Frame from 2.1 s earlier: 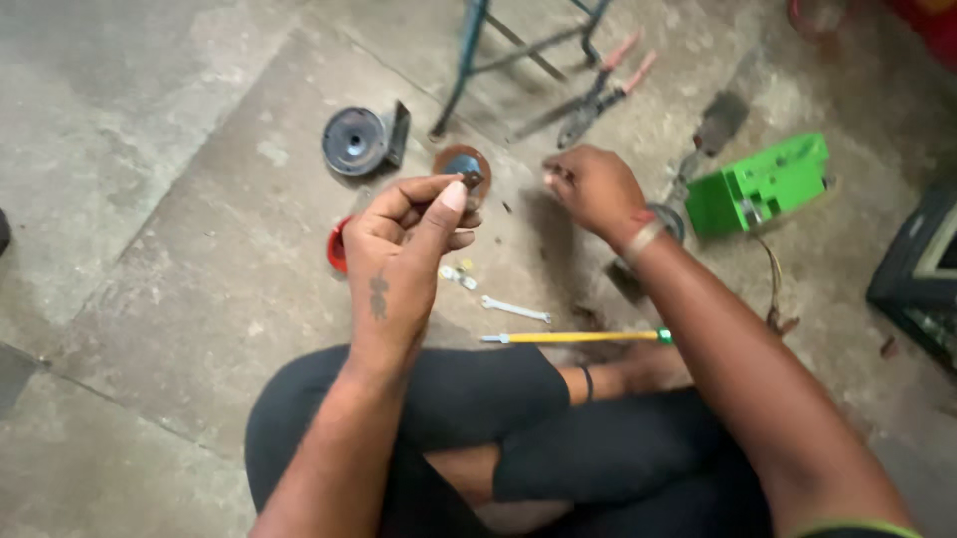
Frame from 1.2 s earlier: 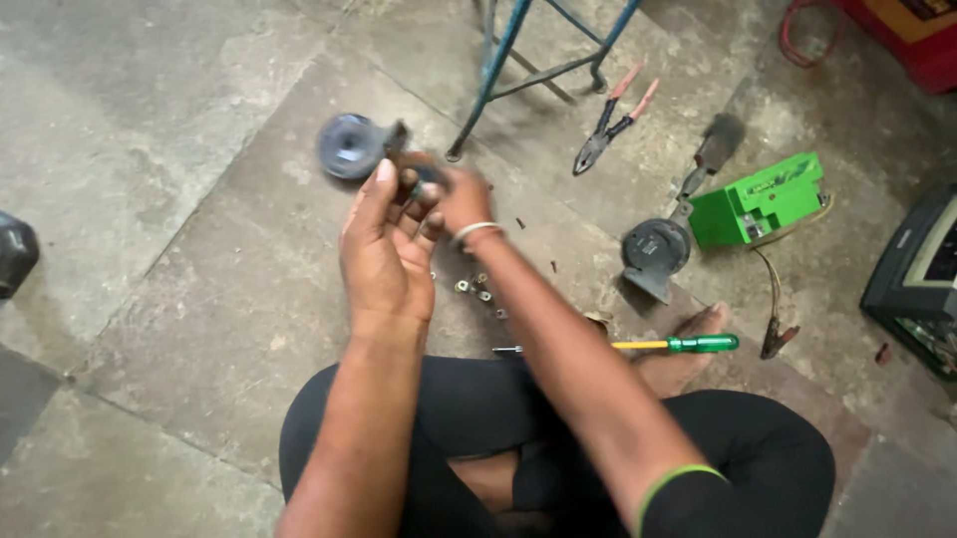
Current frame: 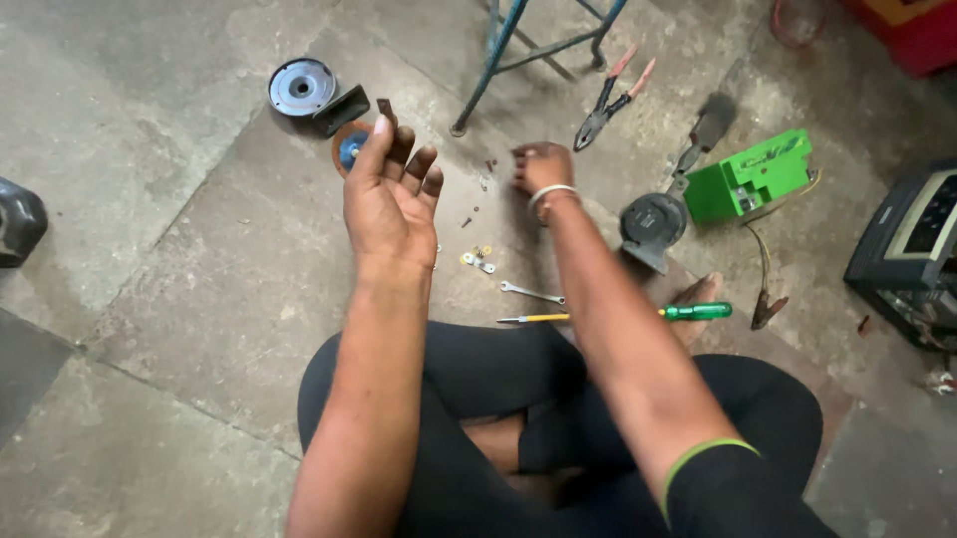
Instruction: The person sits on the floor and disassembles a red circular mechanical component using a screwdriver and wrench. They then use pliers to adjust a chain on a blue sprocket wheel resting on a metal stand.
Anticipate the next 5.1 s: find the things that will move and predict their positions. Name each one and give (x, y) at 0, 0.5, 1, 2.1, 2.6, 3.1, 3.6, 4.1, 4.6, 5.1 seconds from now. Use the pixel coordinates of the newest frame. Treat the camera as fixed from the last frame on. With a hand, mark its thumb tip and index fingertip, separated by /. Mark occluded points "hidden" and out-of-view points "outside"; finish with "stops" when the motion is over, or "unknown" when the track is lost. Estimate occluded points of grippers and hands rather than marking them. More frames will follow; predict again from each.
small dark metal strip: (386, 111) (387, 105) (443, 127) (426, 94) (475, 125) (523, 129) (641, 266) (647, 267) (640, 254) (648, 254)
flat metal file: hidden hidden (501, 268) (613, 245) (625, 268) (638, 295) (655, 327) (724, 321) (731, 343) (715, 320)
metal stand with blue sprocket and chain top: (541, 33) (541, 33) (541, 33) (654, 107) (612, 137) (607, 113) (687, 152) stops
left hand: (377, 125)/(386, 127) (387, 122)/(387, 120) (435, 143)/(445, 139) (429, 116)/(424, 107) (465, 145)/(468, 145) (522, 150)/(516, 145) (647, 267)/(610, 280) (647, 275)/(627, 274) (640, 256)/(627, 258) (644, 257)/(636, 263)
right hand: (527, 146)/(514, 149) (528, 245)/(536, 235) (497, 273)/(495, 255) (591, 240)/(579, 238) (556, 249)/(555, 233) (582, 288)/(571, 274) (664, 346)/(639, 307) (717, 361)/(716, 295) (700, 364)/(727, 303) (677, 331)/(710, 272)

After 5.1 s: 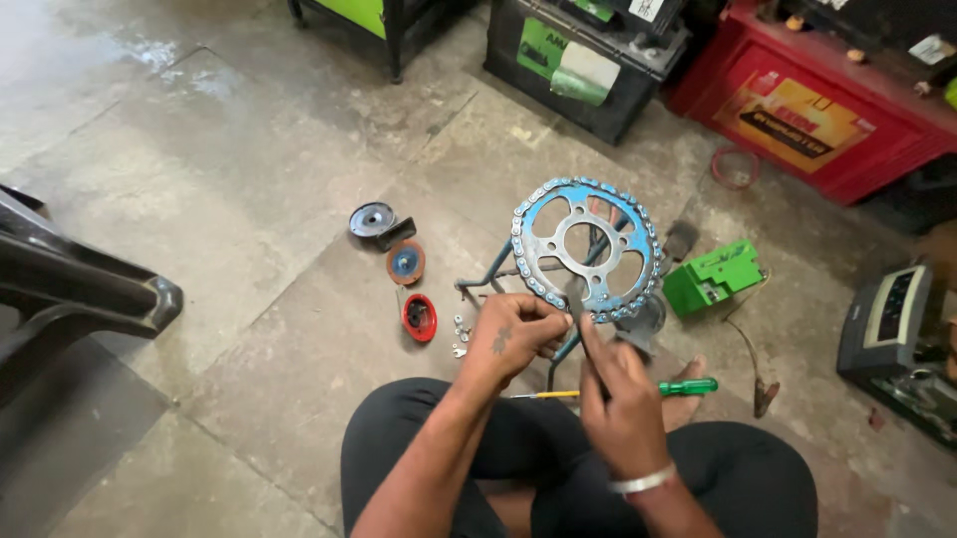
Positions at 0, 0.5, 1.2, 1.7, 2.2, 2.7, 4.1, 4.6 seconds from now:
small dark metal strip: (570, 317) (570, 322) (570, 321) (570, 328) (570, 336) (569, 338) (569, 327) (569, 324)
flat metal file: (585, 332) (590, 353) (623, 335) (581, 355) (573, 315) (572, 319) (575, 307) (581, 314)
left hand: (565, 318)/(564, 325) (564, 322)/(563, 327) (562, 322)/(562, 325) (555, 330)/(551, 334) (563, 343)/(558, 343) (561, 343)/(558, 339) (560, 330)/(559, 334) (560, 328)/(559, 329)
right hand: (584, 359)/(583, 308) (586, 358)/(581, 310) (617, 369)/(631, 320) (587, 392)/(586, 348) (593, 362)/(595, 326) (593, 366)/(591, 334) (586, 362)/(582, 332) (600, 362)/(601, 327)

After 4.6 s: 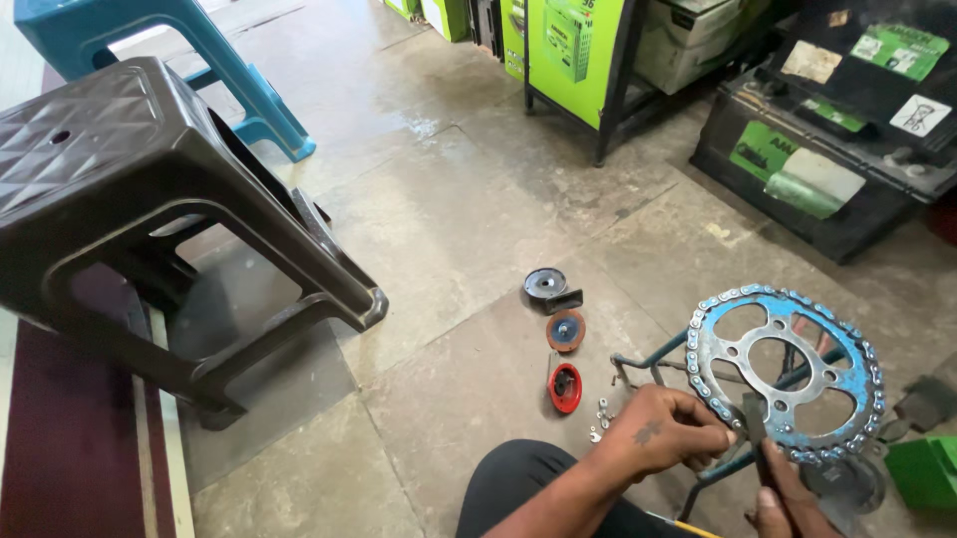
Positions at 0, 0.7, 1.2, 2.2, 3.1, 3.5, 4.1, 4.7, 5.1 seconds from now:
small dark metal strip: (737, 436) (749, 442) (744, 446) (739, 435) (731, 429) (727, 422) (723, 425) (730, 417) (722, 422)
flat metal file: (757, 433) (768, 440) (753, 434) (846, 452) (749, 411) (753, 429) (748, 418) (750, 399) (738, 400)
left hand: (724, 438)/(723, 439) (739, 445)/(721, 450) (737, 448)/(724, 454) (733, 437)/(728, 459) (730, 427)/(731, 453) (727, 421)/(726, 447) stops
right hand: (772, 499)/(781, 457) (763, 493)/(792, 447) (758, 493)/(770, 450) (838, 493)/(860, 446) (757, 482)/(755, 419) (763, 493)/(753, 431) (766, 478)/(751, 420) (774, 473)/(758, 415) (764, 471)/(747, 417)

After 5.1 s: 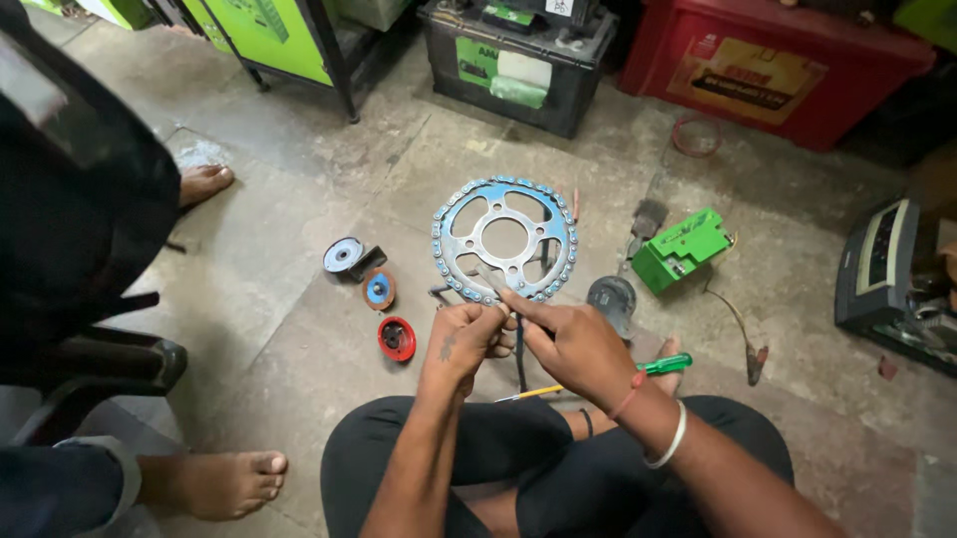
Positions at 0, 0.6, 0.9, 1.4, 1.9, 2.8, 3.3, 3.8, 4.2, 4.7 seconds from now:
flat metal file: (496, 285) (504, 287) (516, 307) (495, 290) (519, 311) (501, 293) (515, 292) (537, 303) (522, 305) (500, 298)
right hand: (531, 330)/(508, 295) (535, 338)/(513, 298) (543, 346)/(523, 309) (520, 327)/(502, 293) (550, 351)/(525, 313) (539, 340)/(515, 301) (552, 351)/(532, 312) (558, 342)/(545, 295) (544, 344)/(526, 302) (536, 342)/(507, 297)

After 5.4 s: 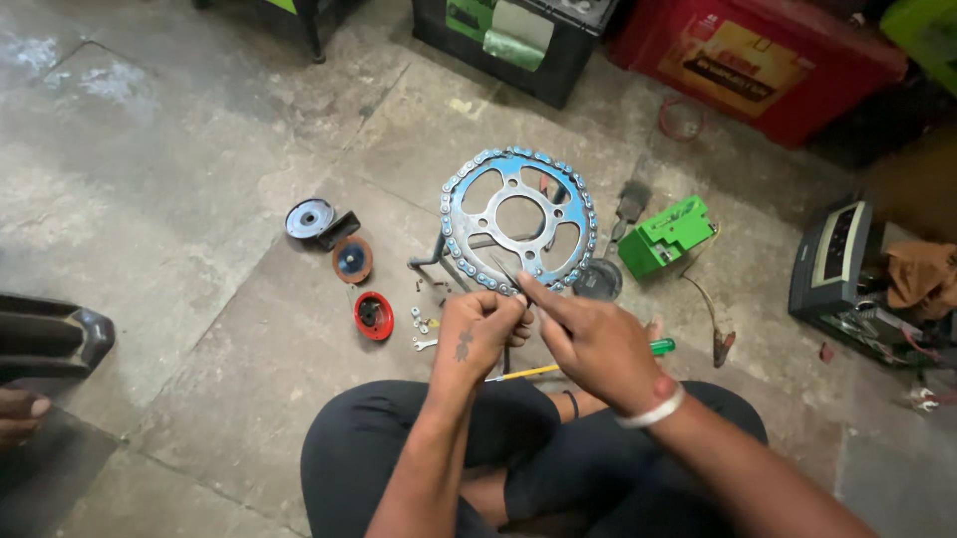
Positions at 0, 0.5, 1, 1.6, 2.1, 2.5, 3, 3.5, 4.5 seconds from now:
flat metal file: (516, 276) (515, 268) (529, 289) (531, 286) (510, 265) (568, 278) (558, 303) (535, 289) (525, 297)
right hand: (548, 321)/(523, 275) (543, 313)/(519, 270) (557, 331)/(530, 282) (556, 326)/(533, 278) (543, 306)/(526, 263) (601, 317)/(596, 263) (591, 354)/(570, 308) (564, 341)/(544, 295) (556, 349)/(537, 307)

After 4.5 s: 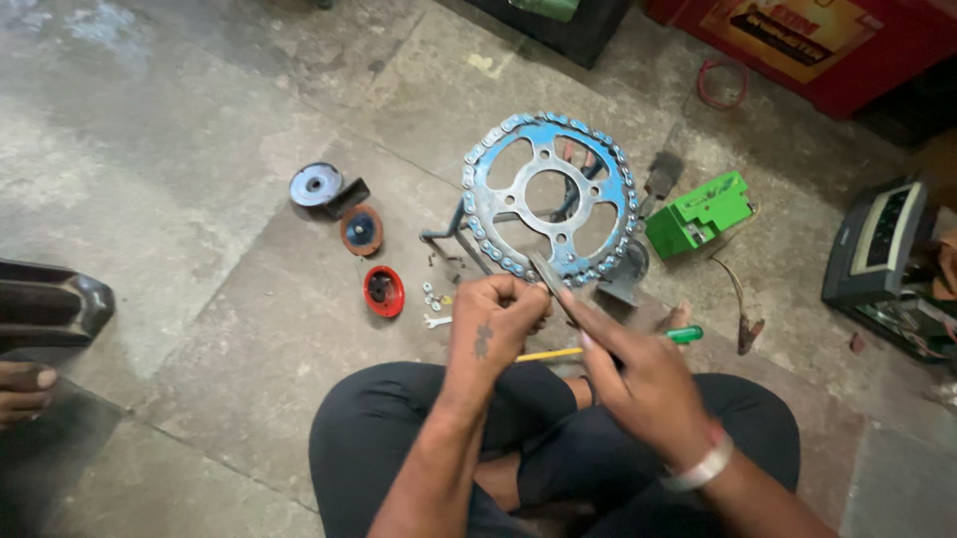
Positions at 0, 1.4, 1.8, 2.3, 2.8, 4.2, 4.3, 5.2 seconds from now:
flat metal file: (553, 284) (539, 266) (557, 287) (526, 239) (556, 269) (536, 254) (542, 263) (526, 250)
right hand: (586, 341)/(567, 296) (574, 323)/(554, 274) (581, 332)/(562, 285) (569, 307)/(549, 263) (580, 320)/(567, 276) (577, 322)/(554, 267) (574, 325)/(554, 270) (568, 321)/(548, 272)

